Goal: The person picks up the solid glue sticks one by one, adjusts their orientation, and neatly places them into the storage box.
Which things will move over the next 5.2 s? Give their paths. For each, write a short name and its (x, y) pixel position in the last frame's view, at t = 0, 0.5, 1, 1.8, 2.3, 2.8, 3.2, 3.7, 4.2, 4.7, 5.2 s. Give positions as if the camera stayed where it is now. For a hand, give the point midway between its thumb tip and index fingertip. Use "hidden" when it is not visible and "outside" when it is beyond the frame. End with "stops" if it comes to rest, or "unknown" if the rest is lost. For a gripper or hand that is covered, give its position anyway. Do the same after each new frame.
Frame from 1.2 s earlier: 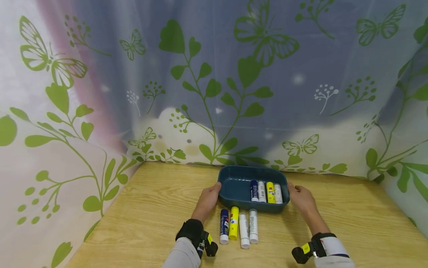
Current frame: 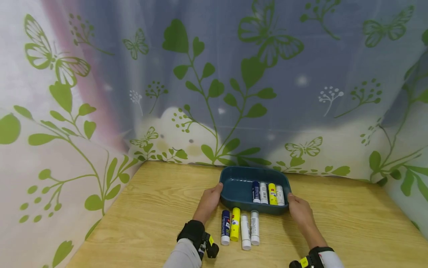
dark blue glue stick with white base: (225, 227) (225, 227) (225, 227) (225, 227) (225, 227) (225, 227) (225, 227) (225, 227) (225, 228) (219, 226) (217, 224)
left hand: (221, 182) (221, 182) (221, 183) (222, 187) (222, 188) (219, 182) (219, 184) (228, 206) (230, 217) (224, 216) (222, 216)

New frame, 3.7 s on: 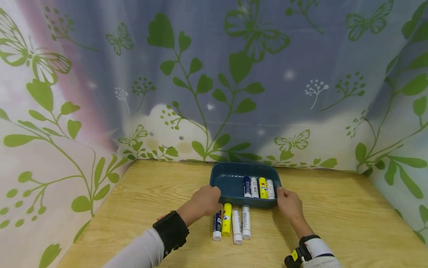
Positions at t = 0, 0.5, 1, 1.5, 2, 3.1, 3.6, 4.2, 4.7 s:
dark blue glue stick with white base: (217, 223) (217, 224) (211, 222) (209, 220) stops
left hand: (219, 202) (221, 213) (215, 212) (213, 212) stops

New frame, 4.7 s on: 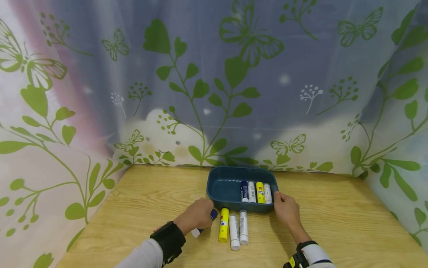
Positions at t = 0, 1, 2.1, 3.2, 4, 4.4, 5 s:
dark blue glue stick with white base: (205, 223) (211, 212) (234, 184) (238, 182) (238, 188) stops
left hand: (210, 214) (217, 205) (236, 179) (238, 177) (238, 183) stops

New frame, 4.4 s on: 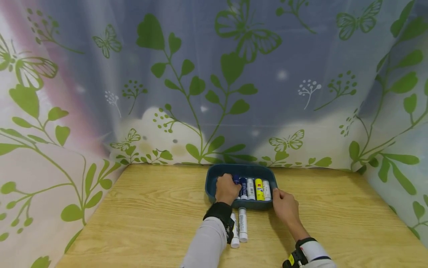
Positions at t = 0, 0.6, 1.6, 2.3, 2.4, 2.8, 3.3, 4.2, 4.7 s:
left hand: (236, 182) (237, 182) (239, 185) (238, 185) (239, 185) (237, 184) (236, 184) (232, 175) (233, 180)

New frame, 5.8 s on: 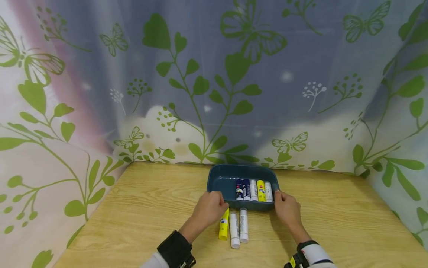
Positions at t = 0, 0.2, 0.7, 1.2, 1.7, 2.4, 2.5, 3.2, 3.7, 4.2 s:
yellow glue stick: (224, 223) (224, 223) (224, 222) (224, 223) (224, 223) (220, 222) (219, 222) (217, 223) (216, 221) (213, 220)
left hand: (225, 203) (222, 210) (226, 215) (226, 216) (225, 216) (222, 216) (221, 216) (219, 217) stops

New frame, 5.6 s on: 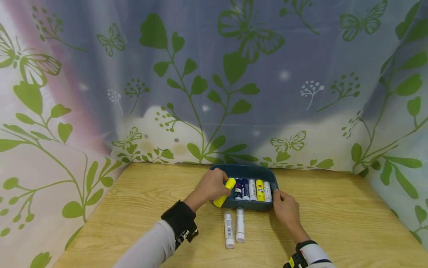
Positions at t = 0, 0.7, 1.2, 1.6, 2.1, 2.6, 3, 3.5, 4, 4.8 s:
yellow glue stick: (225, 192) (232, 180) (234, 184) (233, 186) stops
left hand: (228, 186) (235, 176) (235, 178) (233, 181) (233, 183) stops

